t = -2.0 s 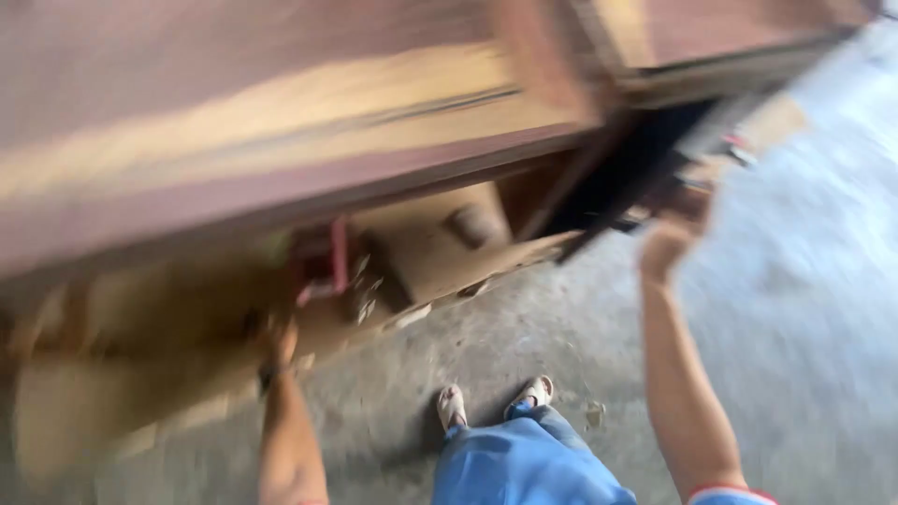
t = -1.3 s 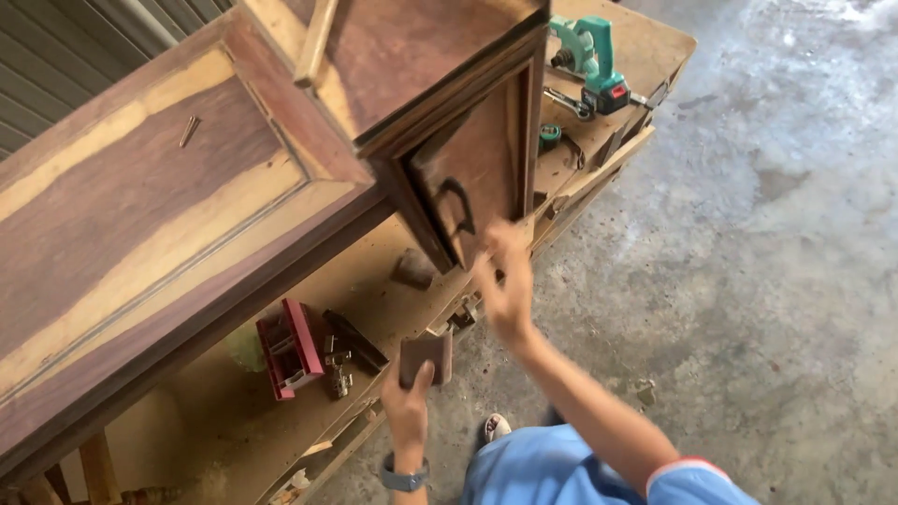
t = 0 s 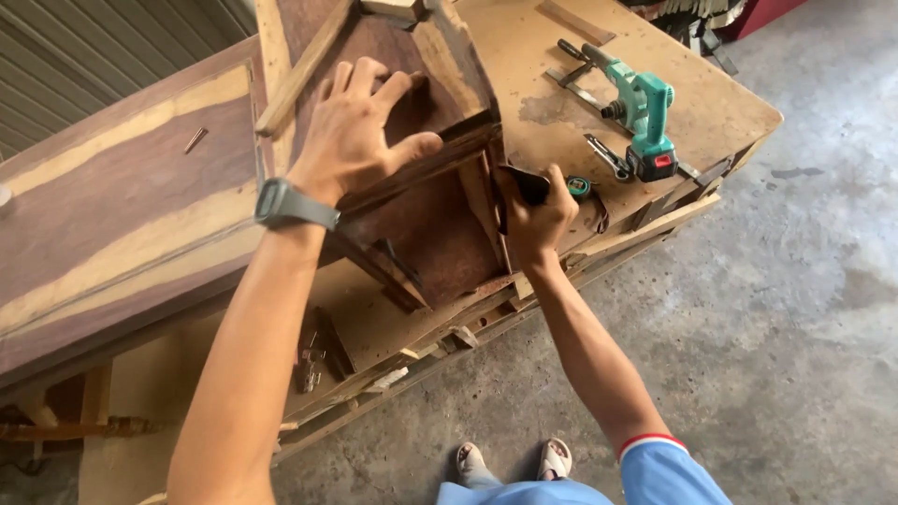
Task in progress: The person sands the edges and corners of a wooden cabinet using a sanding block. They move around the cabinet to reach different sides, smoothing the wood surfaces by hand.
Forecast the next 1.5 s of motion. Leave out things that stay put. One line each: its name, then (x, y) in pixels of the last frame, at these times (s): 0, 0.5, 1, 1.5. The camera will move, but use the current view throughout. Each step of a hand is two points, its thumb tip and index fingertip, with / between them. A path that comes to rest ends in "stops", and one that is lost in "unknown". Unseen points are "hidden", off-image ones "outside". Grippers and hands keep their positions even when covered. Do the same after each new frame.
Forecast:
dark sandpaper sheet: (525, 184) (521, 160) (520, 200) (524, 155)
left hand: (436, 137)/(410, 86) (432, 116)/(407, 76) (435, 106)/(412, 69) (434, 105)/(410, 68)
right hand: (500, 170)/(523, 181) (498, 142)/(510, 149) (508, 185)/(524, 197) (496, 138)/(516, 149)

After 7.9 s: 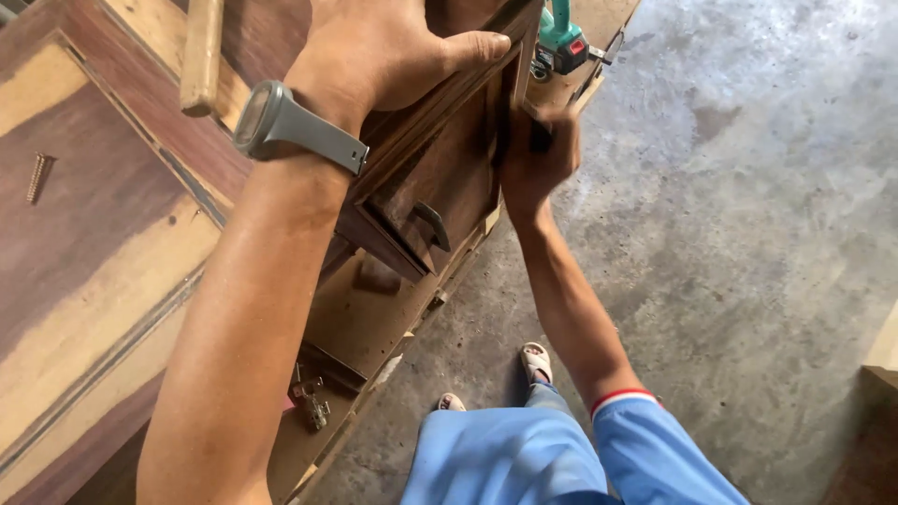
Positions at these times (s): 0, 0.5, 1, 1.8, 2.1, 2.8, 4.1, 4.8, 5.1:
dark sandpaper sheet: (537, 135) (528, 131) (504, 224) (566, 241) (644, 154) (485, 209) (524, 143) (664, 267) (575, 342)
wooden cabinet door with black handle: (442, 182) (442, 182) (442, 182) (491, 179) (521, 159) (502, 134) (546, 183) (569, 184) (569, 184)
right hand: (524, 107)/(532, 130) (508, 102)/(524, 135) (511, 212)/(516, 215) (576, 278)/(561, 255) (650, 164)/(637, 177) (559, 172)/(485, 208) (581, 135)/(520, 155) (718, 258)/(699, 284) (603, 336)/(591, 332)

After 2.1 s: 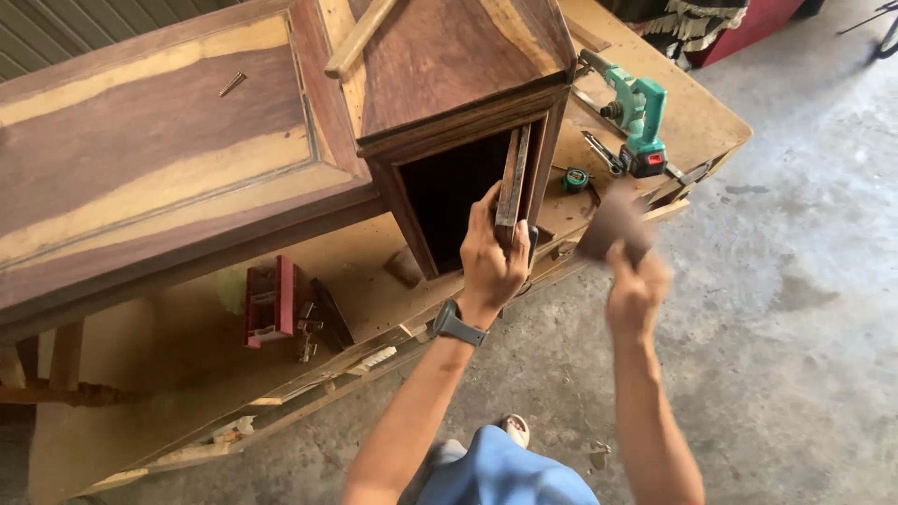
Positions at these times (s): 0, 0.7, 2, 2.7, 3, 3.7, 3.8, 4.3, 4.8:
dark sandpaper sheet: (615, 227) (468, 204) (507, 167) (562, 287) (504, 351) (479, 279) (475, 241) (478, 205) (476, 225)
wooden cabinet door with black handle: (516, 189) (512, 168) (523, 209) (531, 211) (531, 211) (510, 200) (514, 192) (497, 192) (476, 199)
left hand: (518, 222)/(501, 180) (513, 219)/(503, 206) (526, 216)/(520, 213) (504, 275)/(469, 228) (516, 323)/(514, 321) (516, 260)/(460, 250) (516, 235)/(453, 223) (510, 191)/(438, 195) (491, 198)/(452, 201)
right hand: (617, 237)/(604, 242) (533, 204)/(464, 198) (555, 182)/(498, 171) (613, 307)/(580, 308) (530, 360)/(523, 353) (508, 234)/(512, 244) (510, 234)/(519, 241) (484, 237)/(497, 238) (478, 237)/(487, 238)

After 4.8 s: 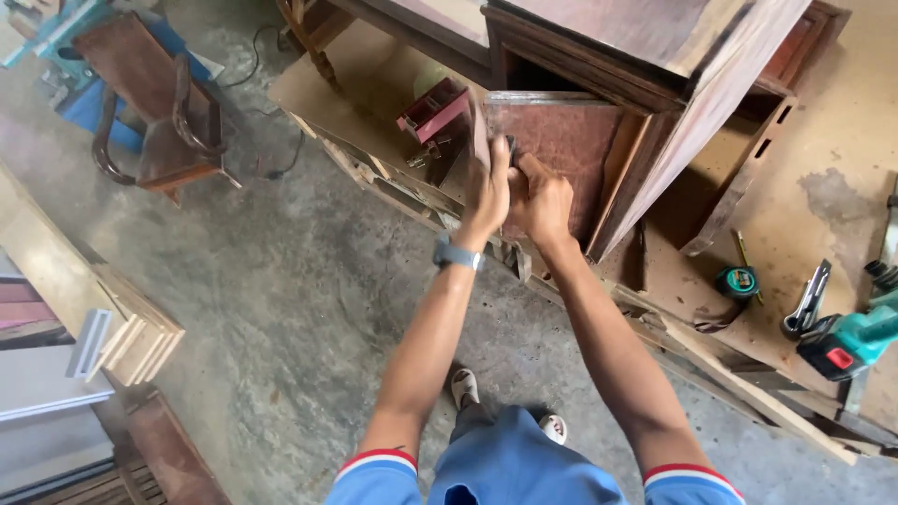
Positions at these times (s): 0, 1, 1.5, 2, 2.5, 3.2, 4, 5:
dark sandpaper sheet: (478, 140) (457, 221) (443, 244) (468, 305) (505, 286) (513, 282) (496, 223) (488, 234)
wooden cabinet door with black handle: (554, 154) (558, 152) (565, 166) (547, 159) (555, 211) (543, 226) (553, 227) (565, 241)
left hand: (500, 129)/(490, 110) (487, 224)/(485, 213) (456, 246)/(454, 225) (470, 96)/(480, 60) (556, 155)/(598, 129) (532, 126)/(538, 155) (538, 139)/(540, 163) (560, 161)/(566, 177)
right hand: (509, 174)/(517, 183) (511, 172)/(518, 184) (434, 300)/(444, 247) (467, 311)/(478, 309) (499, 295)/(484, 304) (511, 275)/(532, 292) (506, 215)/(513, 258) (511, 228)/(511, 275)

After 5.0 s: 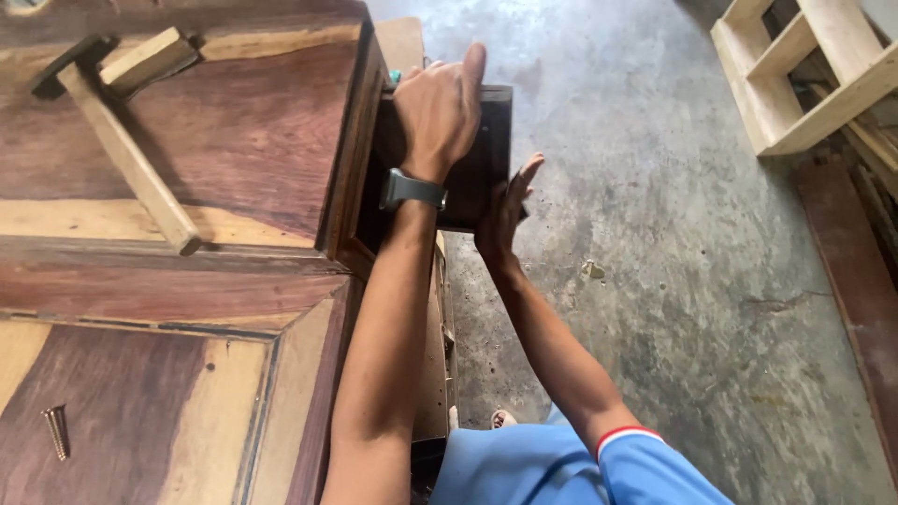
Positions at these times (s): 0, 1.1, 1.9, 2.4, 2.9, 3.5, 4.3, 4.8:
dark sandpaper sheet: (516, 205) (510, 117) (503, 216) (499, 201) (507, 182) (515, 317) (484, 315) (456, 268)
wooden cabinet door with black handle: (474, 154) (468, 175) (459, 178) (456, 177) (455, 181) (449, 191) (388, 206) (399, 210)
left hand: (478, 53)/(459, 101) (475, 69)/(456, 111) (467, 78)/(457, 129) (461, 86)/(454, 135) (464, 82)/(447, 128) (465, 101)/(450, 140) (418, 227)/(394, 140) (441, 206)/(401, 159)
right hand: (505, 172)/(541, 149) (513, 138)/(508, 88) (507, 217)/(503, 192) (497, 217)/(499, 178) (496, 190)/(500, 154) (519, 293)/(514, 304) (484, 283)/(480, 294) (460, 236)/(452, 252)

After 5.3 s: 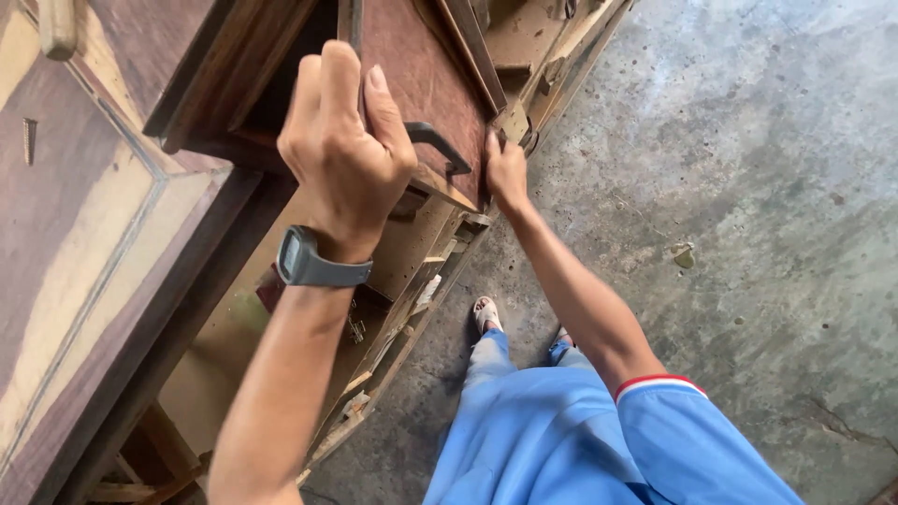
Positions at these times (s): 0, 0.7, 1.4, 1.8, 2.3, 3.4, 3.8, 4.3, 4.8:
dark sandpaper sheet: hidden hidden hidden (489, 177) (355, 46) (340, 132) (309, 74) (437, 254) (404, 219)
wooden cabinet door with black handle: (421, 98) (417, 87) (406, 88) (405, 87) (432, 95) outside outside (385, 82) (374, 87)
left hand: (362, 69)/(361, 89) (345, 71)/(352, 86) (339, 75)/(341, 68) (333, 75)/(318, 71) (387, 123)/(364, 103) (408, 131)/(417, 131) (412, 136)/(414, 142) (330, 238)/(298, 183) (413, 233)/(402, 242)
right hand: (491, 137)/(487, 163) (481, 165)/(473, 163) (476, 144)/(474, 160) (483, 175)/(472, 176) (346, 121)/(295, 102) (300, 179)/(266, 136) (302, 145)/(267, 111) (466, 258)/(463, 248) (496, 172)/(482, 152)

